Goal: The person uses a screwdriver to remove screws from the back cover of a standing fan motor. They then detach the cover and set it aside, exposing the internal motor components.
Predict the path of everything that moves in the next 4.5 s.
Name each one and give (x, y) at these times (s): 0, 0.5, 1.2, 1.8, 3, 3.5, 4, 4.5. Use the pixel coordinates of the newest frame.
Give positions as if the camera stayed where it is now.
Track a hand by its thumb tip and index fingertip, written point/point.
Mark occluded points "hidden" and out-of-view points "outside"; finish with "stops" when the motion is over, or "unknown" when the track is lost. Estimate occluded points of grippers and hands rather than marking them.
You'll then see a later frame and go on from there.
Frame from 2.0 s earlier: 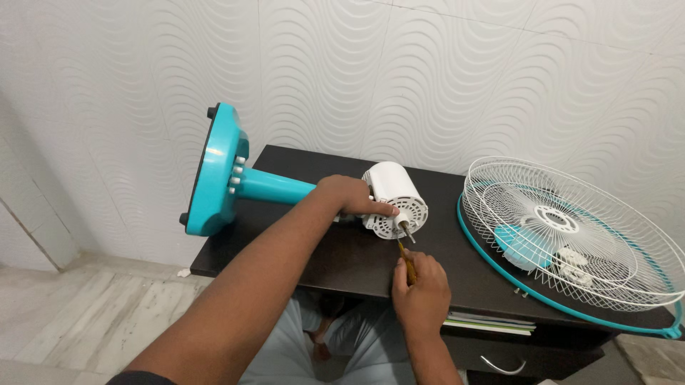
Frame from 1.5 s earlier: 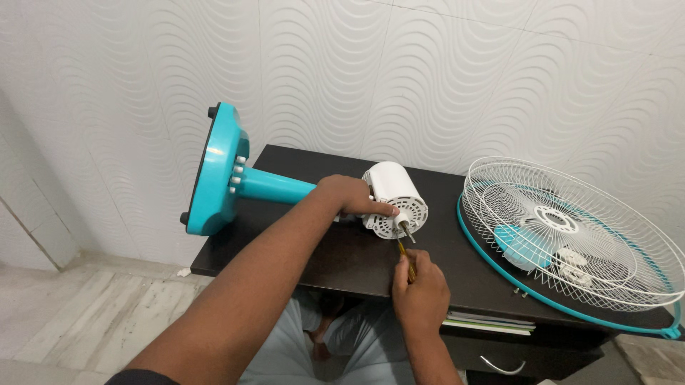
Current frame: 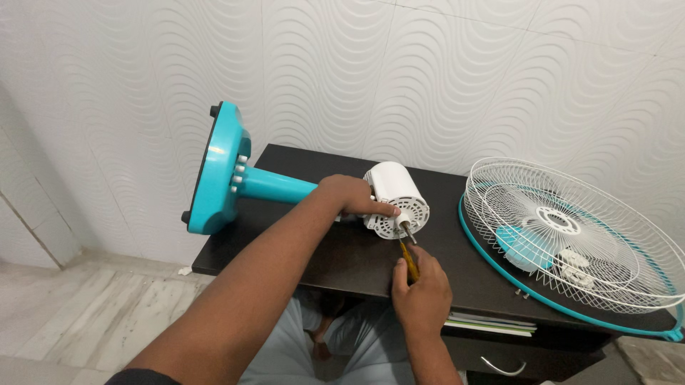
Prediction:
yellow-handled screwdriver: (409, 261) (408, 263) (407, 261) (430, 238) (426, 226) (481, 263) (584, 320) (579, 313)
right hand: (403, 259)/(413, 248) (402, 264)/(405, 256) (404, 264)/(411, 257) (405, 251)/(413, 249) (398, 239)/(404, 241) (457, 265)/(460, 260) (555, 307)/(555, 309) (536, 299)/(541, 296)

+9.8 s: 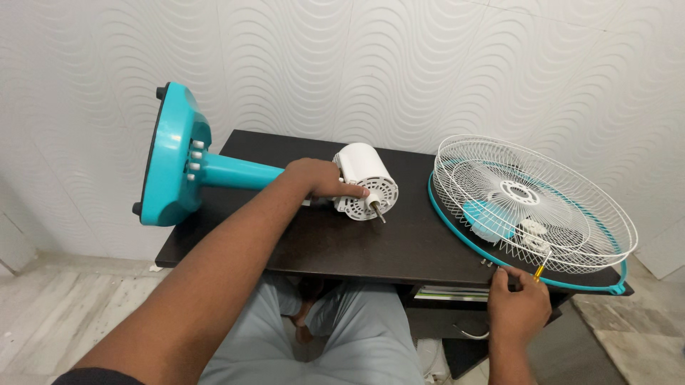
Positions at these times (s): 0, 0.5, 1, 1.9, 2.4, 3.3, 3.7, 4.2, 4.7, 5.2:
yellow-handled screwdriver: (538, 273) (539, 273) (540, 271) (534, 268) (531, 268) (545, 274) (541, 271) (528, 260) stops
right hand: (501, 272)/(507, 271) (499, 269)/(509, 272) (499, 267)/(507, 271) (504, 273)/(499, 260) (505, 272)/(500, 256) (507, 272)/(509, 274) (502, 274)/(507, 267) (498, 273)/(497, 268) stops

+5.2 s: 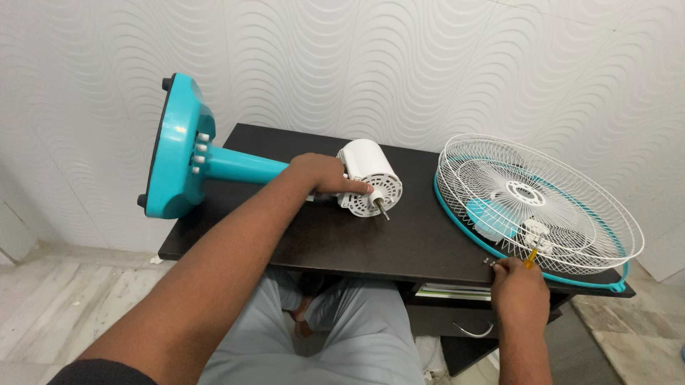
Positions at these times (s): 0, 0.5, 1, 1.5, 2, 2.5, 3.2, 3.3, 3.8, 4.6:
yellow-handled screwdriver: (531, 258) (530, 258) (533, 259) (552, 268) (426, 241) (374, 223) (385, 225) (389, 225) (383, 225) (380, 221)
right hand: (498, 267)/(500, 268) (498, 266)/(503, 260) (498, 267)/(503, 259) (510, 268)/(516, 262) (419, 254)/(428, 234) (369, 227)/(375, 210) (384, 228)/(390, 223) (385, 228)/(391, 222) (379, 228)/(386, 227) (377, 220)/(385, 228)

